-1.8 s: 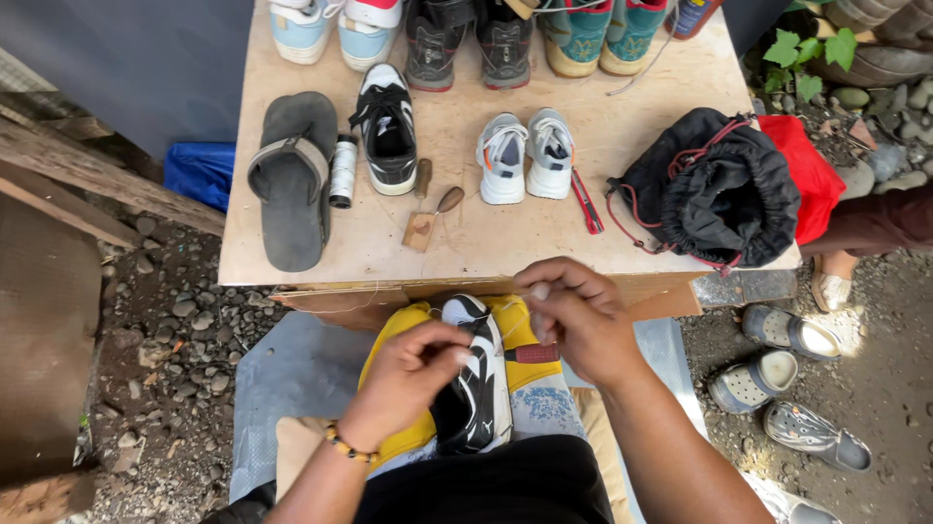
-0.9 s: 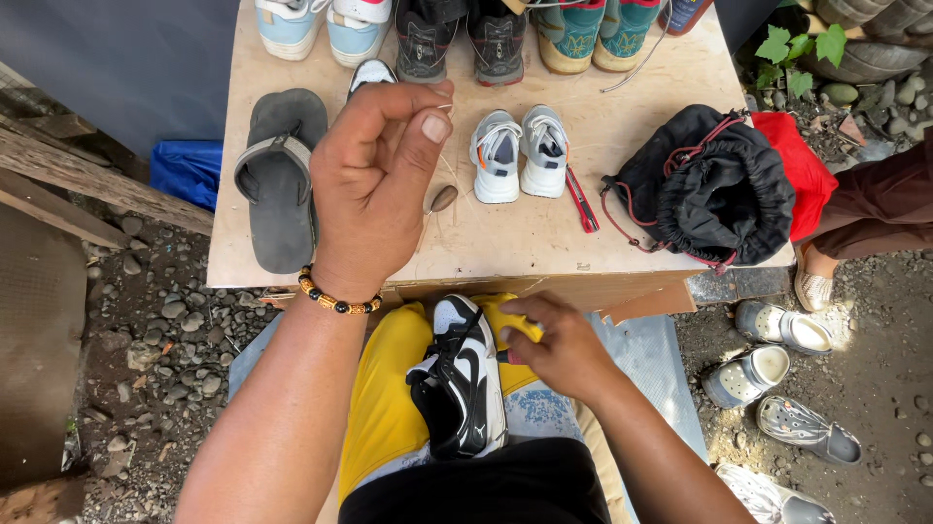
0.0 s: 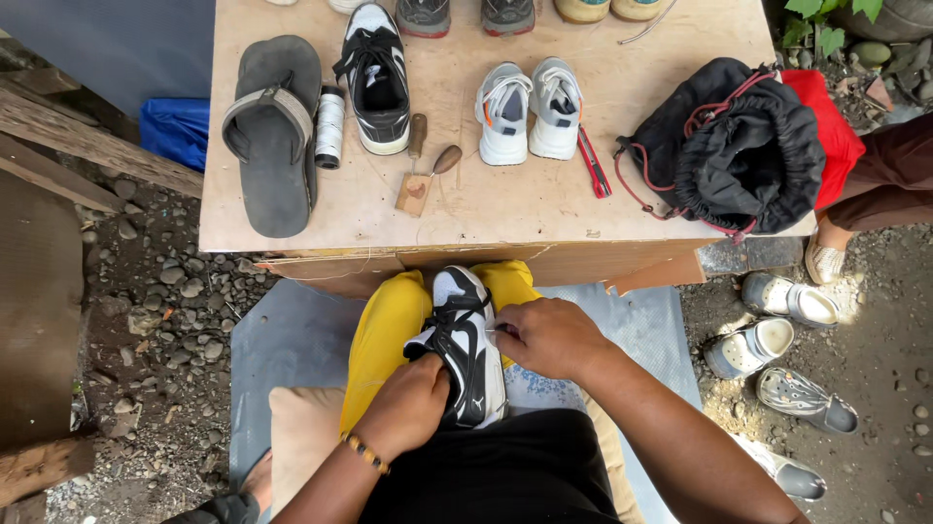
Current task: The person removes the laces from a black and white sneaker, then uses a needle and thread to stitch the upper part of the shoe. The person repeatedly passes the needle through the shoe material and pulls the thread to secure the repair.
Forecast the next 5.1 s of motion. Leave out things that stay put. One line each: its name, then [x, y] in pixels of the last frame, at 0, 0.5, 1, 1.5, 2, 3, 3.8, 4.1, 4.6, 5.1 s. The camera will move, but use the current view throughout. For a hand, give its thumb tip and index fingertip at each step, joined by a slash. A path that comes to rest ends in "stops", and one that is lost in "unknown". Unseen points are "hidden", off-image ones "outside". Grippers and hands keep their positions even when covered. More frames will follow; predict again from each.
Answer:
red-handled stitching awl: [510, 330] [516, 334] [510, 340] [538, 319] [689, 275] [611, 268] [526, 355] [526, 356] [511, 349] [508, 339]
length of white thread: [382, 327] [347, 273] [346, 279] [504, 318] [549, 283] [535, 296] [514, 310] stops
left hand: [444, 374]/[439, 385] [460, 403]/[472, 408] [451, 392]/[457, 403] [448, 387]/[453, 386] [467, 377]/[472, 366] [481, 359]/[480, 358] [475, 366]/[474, 357] [477, 365]/[476, 356] [472, 371]/[471, 364] [469, 370]/[469, 362]
right hand: [496, 339]/[507, 334] [502, 342]/[507, 335] [501, 345]/[504, 339] [493, 352]/[544, 321] [735, 250]/[689, 239] [589, 270]/[609, 236] [514, 355]/[495, 336] [514, 354]/[492, 336] [507, 350]/[493, 345] [496, 352]/[495, 347]

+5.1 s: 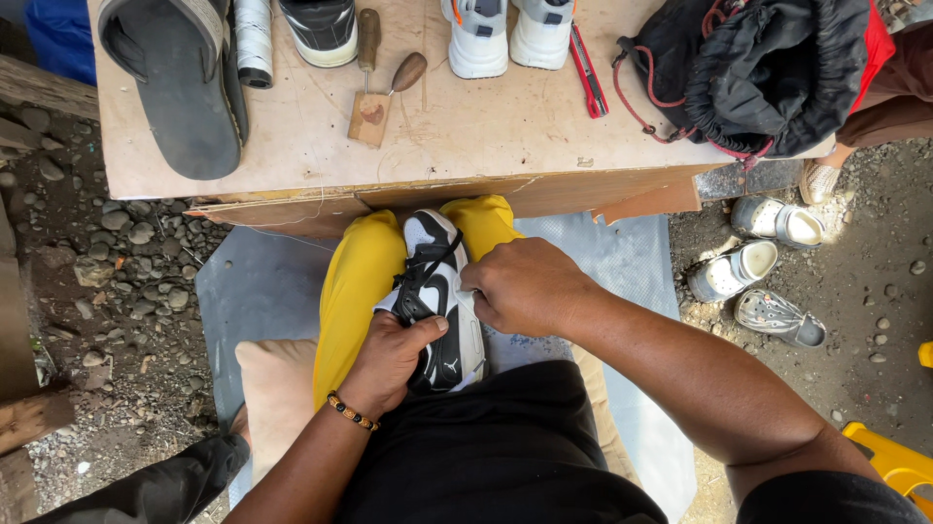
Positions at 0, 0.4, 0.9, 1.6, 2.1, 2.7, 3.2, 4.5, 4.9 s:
red-handled stitching awl: [491, 287] [488, 278] [507, 284] [492, 283] [517, 274] [512, 282] [512, 282] [504, 272] [521, 277]
length of white thread: [299, 242] [299, 242] [482, 261] [303, 228] [302, 294] [368, 334] [509, 207] [306, 282] [495, 276]
left hand: [449, 319]/[449, 309] [449, 318]/[448, 314] [459, 314]/[456, 312] [421, 330]/[427, 315] [217, 277]/[186, 286] [357, 356]/[358, 344] [324, 373]/[335, 359] [418, 332]/[431, 326] [342, 344]/[358, 318]
right hand: [477, 301]/[476, 294] [471, 285]/[467, 281] [499, 251]/[492, 249] [481, 295]/[481, 280] [506, 290]/[495, 286] [497, 263]/[500, 273] [556, 160]/[570, 166] [471, 311]/[491, 268] [517, 279]/[501, 285]

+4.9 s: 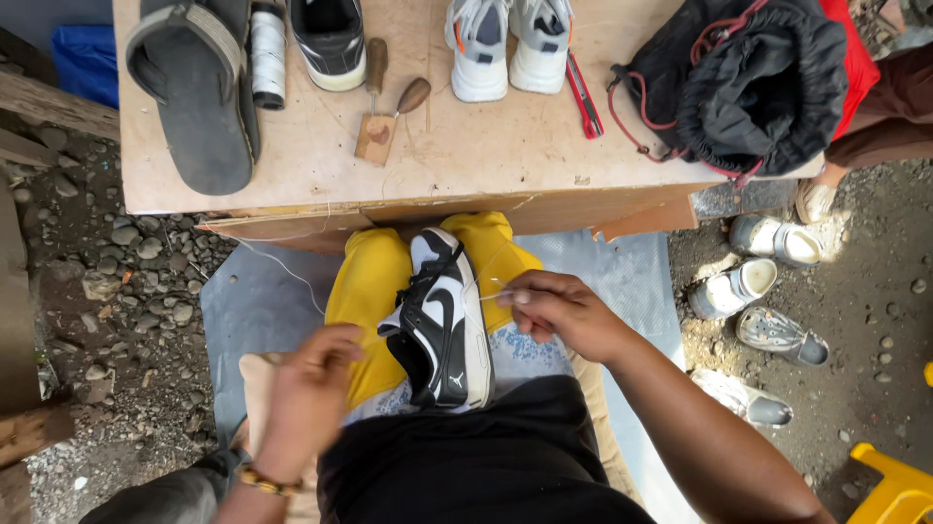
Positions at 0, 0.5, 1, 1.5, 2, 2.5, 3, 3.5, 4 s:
red-handled stitching awl: [519, 297] [505, 294] [507, 297] [538, 308] [563, 297] [613, 275] [566, 253] [518, 309] [512, 302]
length of white thread: [493, 295] [481, 298] [485, 301] [495, 300] [525, 276] [510, 283] [383, 336] [480, 288] [488, 292]
left hand: [344, 362]/[360, 336] [368, 351]/[373, 319] [369, 351]/[371, 339] [420, 320]/[424, 295] [511, 277]/[519, 267] [378, 296]/[391, 261] [363, 352]/[359, 361] [463, 371]/[435, 335] [400, 348]/[415, 339]
right hand: [514, 298]/[500, 304] [499, 301]/[483, 287] [501, 304]/[487, 287] [542, 320]/[516, 316] [528, 307]/[515, 295] [566, 290]/[556, 274] [556, 265]/[545, 230] [501, 275]/[463, 268] [473, 315]/[493, 286]

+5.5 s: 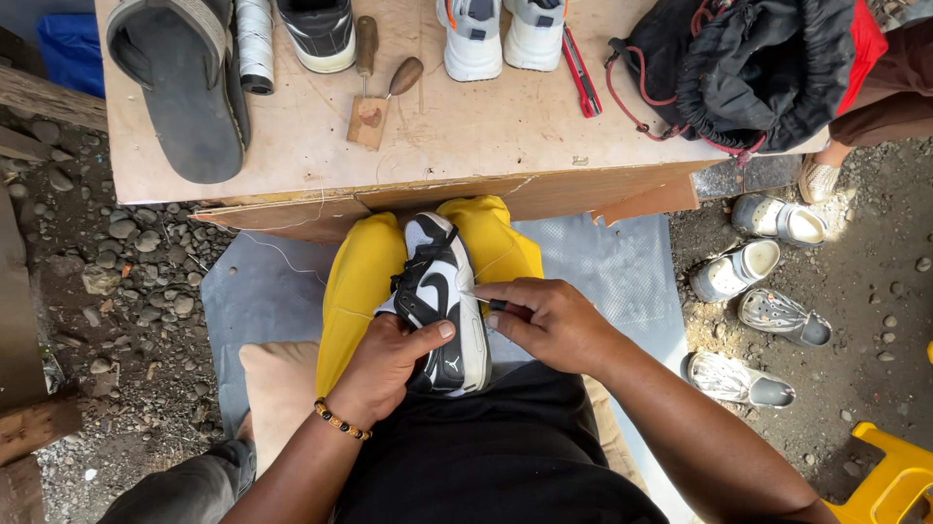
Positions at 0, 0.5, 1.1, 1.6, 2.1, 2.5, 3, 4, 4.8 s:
red-handled stitching awl: [506, 306] [506, 307] [485, 301] [488, 297] [491, 293] [481, 294] [478, 291] [529, 292] [513, 306]
length of white thread: [313, 277] [313, 277] [313, 277] [313, 277] [313, 277] [321, 309] [322, 297] [332, 296] [331, 303]
left hand: [462, 318]/[456, 314] [452, 324]/[450, 316] [454, 328]/[453, 324] [465, 314]/[457, 327] [381, 343]/[376, 316] [392, 369]/[399, 362] [436, 327]/[442, 314] [398, 353]/[421, 339] [411, 343]/[419, 332]
right hand: [494, 317]/[475, 289] [493, 310]/[467, 290] [483, 309]/[465, 302] [474, 300]/[472, 294] [481, 305]/[478, 295] [478, 302]/[489, 290] [465, 302]/[479, 292] [516, 305]/[508, 293] [498, 313]/[488, 297]

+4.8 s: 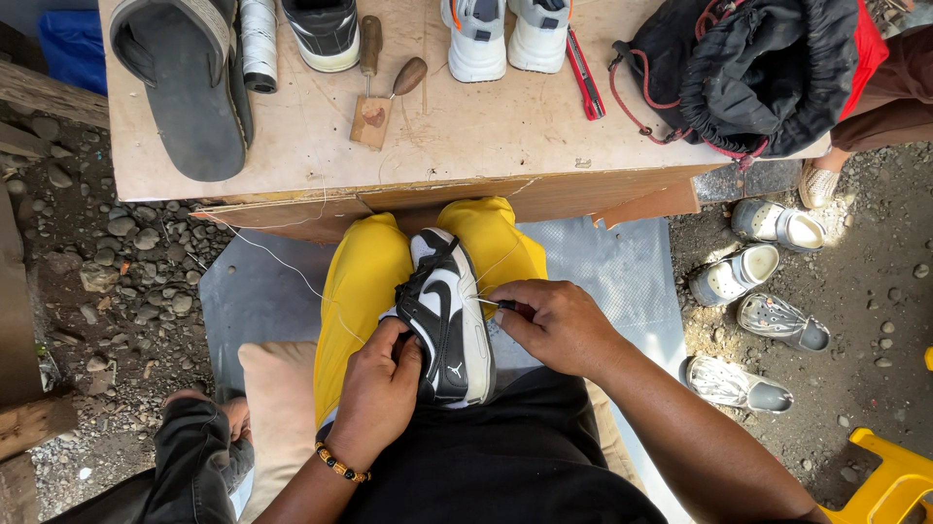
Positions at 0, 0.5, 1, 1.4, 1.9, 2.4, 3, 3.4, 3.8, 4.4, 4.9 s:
red-handled stitching awl: [515, 307] [552, 301] [497, 288] [497, 293] [511, 294] [679, 290] [523, 290] [559, 310] [501, 295] [536, 266] [506, 311]
length of white thread: [332, 303] [501, 288] [472, 285] [475, 296] [482, 299] [377, 331] [397, 342] [517, 285] [481, 292] [368, 312] [342, 307]
left hand: [412, 343]/[420, 333] [409, 347]/[421, 331] [317, 338]/[312, 312] [368, 339]/[372, 335] [371, 339]/[372, 328] [370, 339]/[366, 342] [398, 356]/[396, 356] [446, 355]/[428, 335] [402, 344]/[405, 345] [341, 328]/[347, 312] [452, 335]/[455, 309]
right hand: [500, 314]/[489, 298] [552, 291]/[530, 288] [491, 295]/[480, 282] [494, 302]/[474, 288] [506, 303]/[488, 290] [707, 288]/[655, 256] [499, 293]/[487, 264] [552, 281]/[554, 304] [455, 320]/[503, 303] [504, 269]/[505, 266] [490, 320]/[469, 296]

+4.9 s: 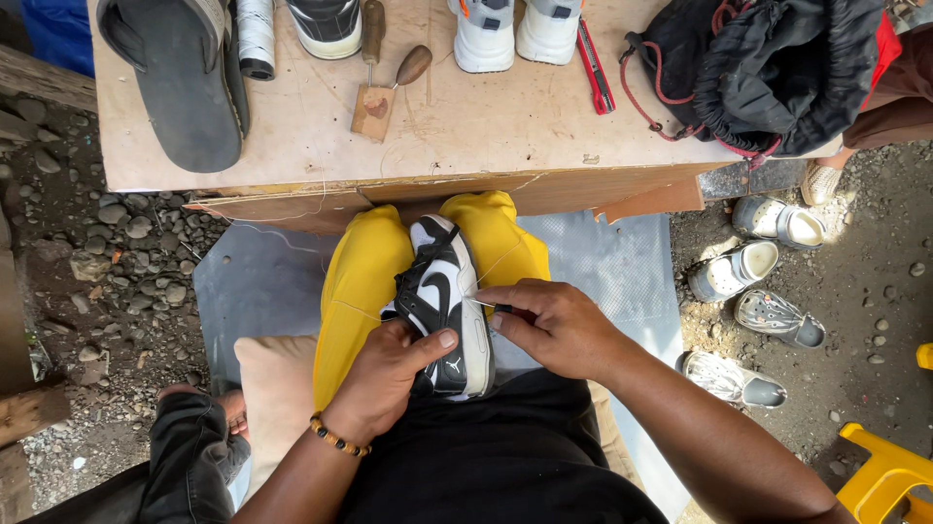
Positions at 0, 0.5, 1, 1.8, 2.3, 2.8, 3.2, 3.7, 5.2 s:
red-handled stitching awl: [510, 310] [511, 311] [490, 306] [493, 296] [488, 294] [486, 293] [481, 289] [520, 275] [543, 288]
length of white thread: [343, 301] [343, 301] [343, 301] [390, 334] [312, 279] [340, 291] [322, 267] [329, 286] [501, 284]
left hand: [455, 334]/[457, 306] [455, 333]/[453, 317] [460, 343]/[458, 325] [364, 355]/[368, 356] [407, 350]/[406, 330] [408, 338]/[421, 335] [439, 313]/[447, 311] [420, 334]/[428, 327] [388, 331]/[384, 292]
right hand: [494, 319]/[473, 295] [496, 313]/[472, 295] [494, 316]/[476, 313] [492, 306]/[484, 294] [480, 306]/[488, 289] [480, 305]/[486, 291] [471, 298]/[481, 288] [476, 308]/[525, 271] [535, 297]/[514, 296]

